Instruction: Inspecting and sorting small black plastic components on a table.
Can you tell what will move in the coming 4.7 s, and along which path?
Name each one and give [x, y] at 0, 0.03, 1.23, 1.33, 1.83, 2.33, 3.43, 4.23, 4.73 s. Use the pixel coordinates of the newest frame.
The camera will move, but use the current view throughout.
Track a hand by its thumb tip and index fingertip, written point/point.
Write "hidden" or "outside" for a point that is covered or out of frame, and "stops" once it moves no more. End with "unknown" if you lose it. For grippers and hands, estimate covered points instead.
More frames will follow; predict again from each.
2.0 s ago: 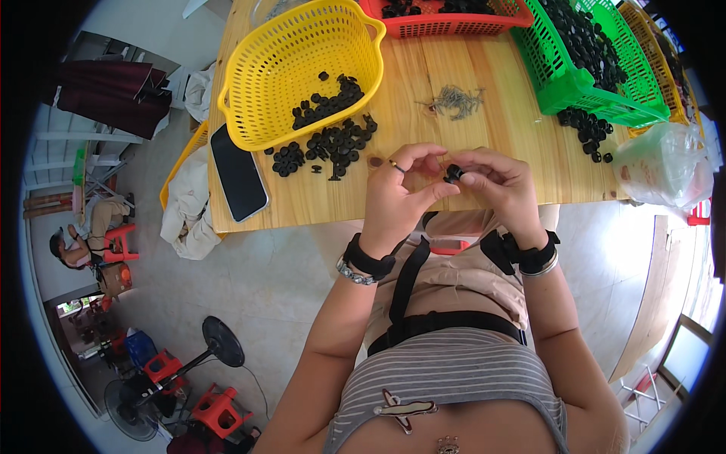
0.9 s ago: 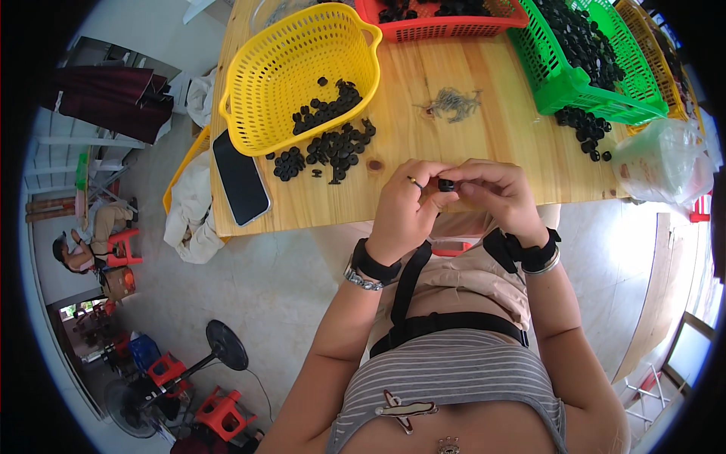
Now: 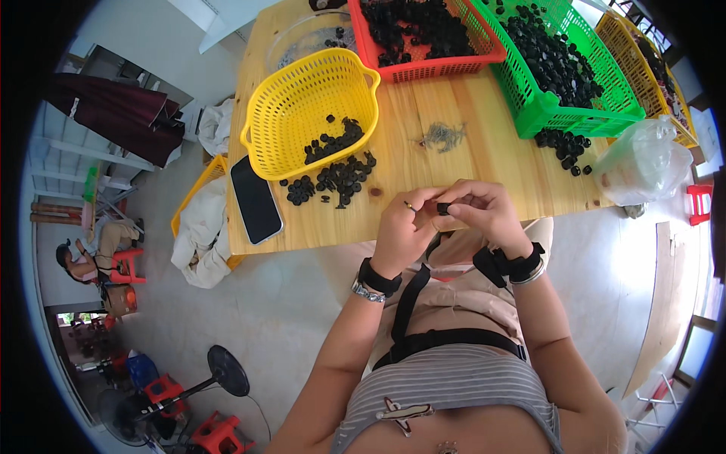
small black plastic wheel: hidden hidden hidden hidden [345, 202] hidden [436, 181] stops
thin metal pin: hidden hidden hidden hidden hidden hidden [453, 158] [447, 179] hidden
left hand: [453, 222]/[444, 194] [453, 221]/[443, 191] [365, 199]/[355, 185] [365, 198]/[354, 184] [369, 203]/[367, 195] [371, 204]/[367, 194] [439, 191]/[436, 176] stops
right hand: [451, 212]/[440, 204] [453, 210]/[444, 201] [468, 169]/[464, 161] [466, 167]/[464, 157] [457, 169]/[451, 158] [455, 163]/[458, 161] [463, 166]/[457, 158] [452, 187]/[451, 177] [451, 186]/[450, 179]

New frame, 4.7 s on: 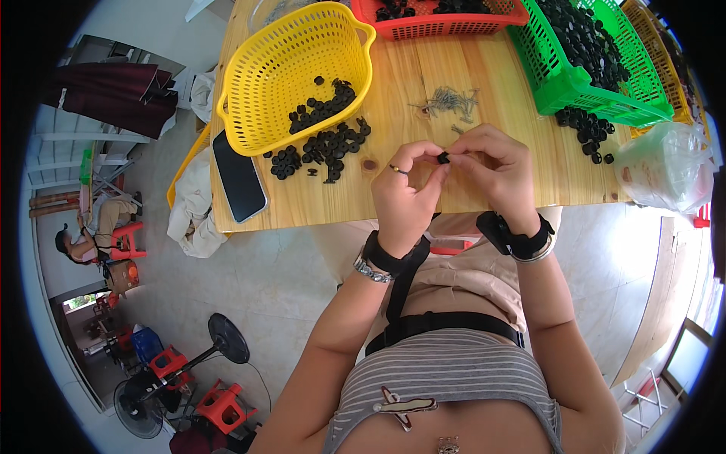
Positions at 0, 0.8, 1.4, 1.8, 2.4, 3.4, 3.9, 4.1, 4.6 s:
black plastic caster housing: [597, 159] [597, 159] [596, 156] [561, 152] [477, 148] [460, 152] [459, 154] stops
right hand: [457, 162]/[455, 153] [525, 156]/[520, 142] [596, 165]/[600, 165] [562, 174]/[567, 172] [477, 157]/[469, 137] [468, 162]/[456, 144] [464, 164]/[455, 146] stops

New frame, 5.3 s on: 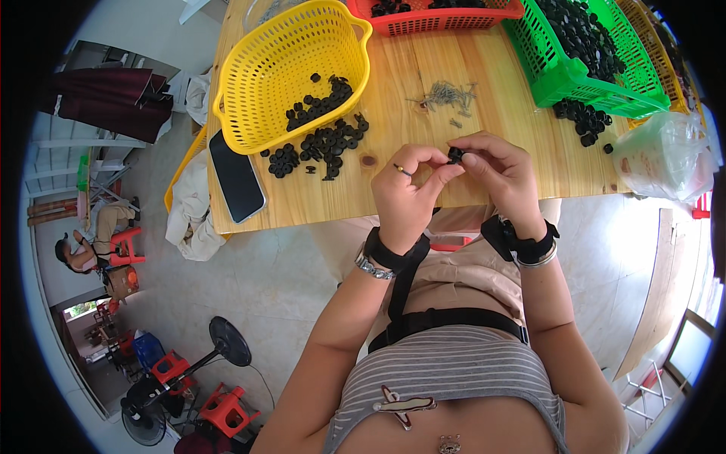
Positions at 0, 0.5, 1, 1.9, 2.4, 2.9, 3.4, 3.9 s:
black plastic caster housing: [456, 154] [455, 158] [455, 165] [450, 164] [447, 165] [461, 183] hidden hidden
left hand: [454, 170]/[442, 164] [454, 174]/[442, 165] [471, 177]/[454, 143] [455, 176]/[447, 149] [450, 178]/[449, 153] [473, 198]/[453, 178] [417, 205]/[405, 207] [338, 183]/[324, 179]
right hand: [465, 161]/[455, 147] [462, 163]/[454, 153] [462, 165]/[455, 159] [448, 193]/[448, 166] [446, 186]/[453, 168] [460, 205]/[457, 184] [605, 77]/[610, 53] [639, 426]/[625, 430]

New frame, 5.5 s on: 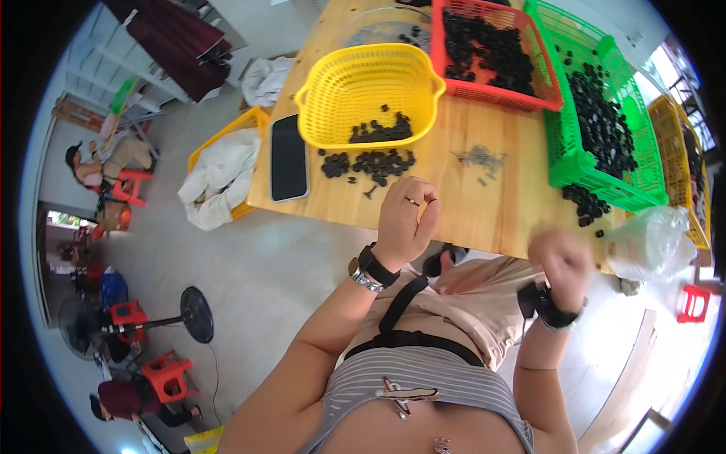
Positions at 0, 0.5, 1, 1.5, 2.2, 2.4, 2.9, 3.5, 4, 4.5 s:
small black plastic wheel: hidden [459, 207] [446, 203] [458, 221] [469, 213] [473, 212] [473, 206] [472, 208] [473, 212] [470, 217]
left hand: [438, 208]/[432, 202] [459, 213]/[456, 208] [456, 210]/[446, 203] [456, 227]/[453, 217] [468, 221]/[470, 210] [470, 220]/[474, 208] [472, 216]/[473, 203] [471, 216]/[475, 203] [471, 221]/[476, 206] [470, 227]/[472, 210]
right hand: [541, 263]/[537, 264] [492, 198]/[494, 188] [467, 190]/[478, 179] [488, 208]/[495, 189] [510, 186]/[509, 178] [513, 185]/[511, 175] [492, 209]/[493, 203] [485, 215]/[487, 212] [484, 216]/[486, 214] [482, 221]/[482, 216]

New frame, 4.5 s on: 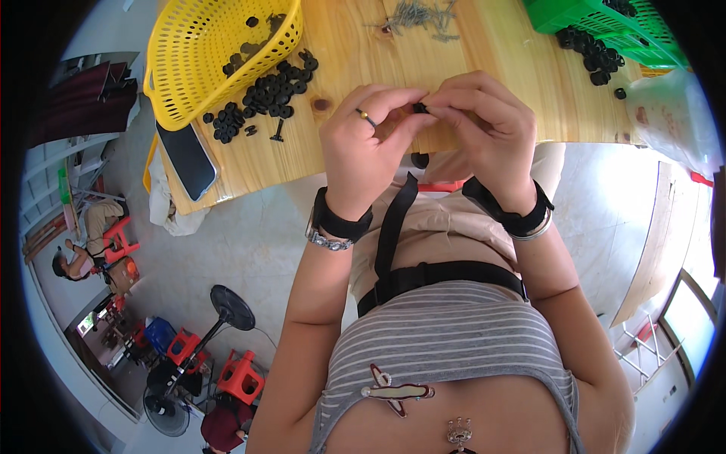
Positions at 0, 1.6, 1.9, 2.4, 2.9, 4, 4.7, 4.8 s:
black plastic caster housing: hidden [455, 95] [447, 91] [440, 102] [439, 104] [425, 100] stops
left hand: [426, 121]/[418, 97] [411, 119]/[415, 96] [428, 122]/[409, 95] [441, 126]/[423, 105] [443, 127]/[422, 105] [435, 121]/[407, 104] [439, 117]/[409, 123] [440, 116]/[410, 122]
right hand: [440, 109]/[436, 101] [461, 113]/[453, 84] [452, 109]/[449, 76] [448, 116]/[438, 92] [448, 117]/[438, 95] [447, 117]/[438, 83] stops

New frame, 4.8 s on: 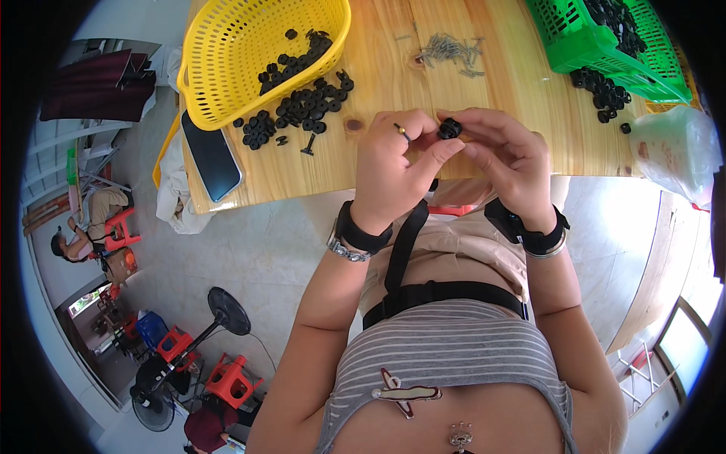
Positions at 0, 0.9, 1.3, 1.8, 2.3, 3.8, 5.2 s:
left hand: [462, 147]/[434, 149] [466, 159]/[444, 154] [460, 157]/[440, 159] [451, 152]/[440, 159] [455, 148]/[447, 158] [454, 134]/[451, 154] [442, 134]/[441, 122]
right hand: [467, 150]/[459, 117] [472, 144]/[459, 122] [464, 141]/[452, 123] [465, 129]/[453, 116] [467, 117]/[454, 107] [465, 116]/[455, 106] [457, 142]/[451, 124]

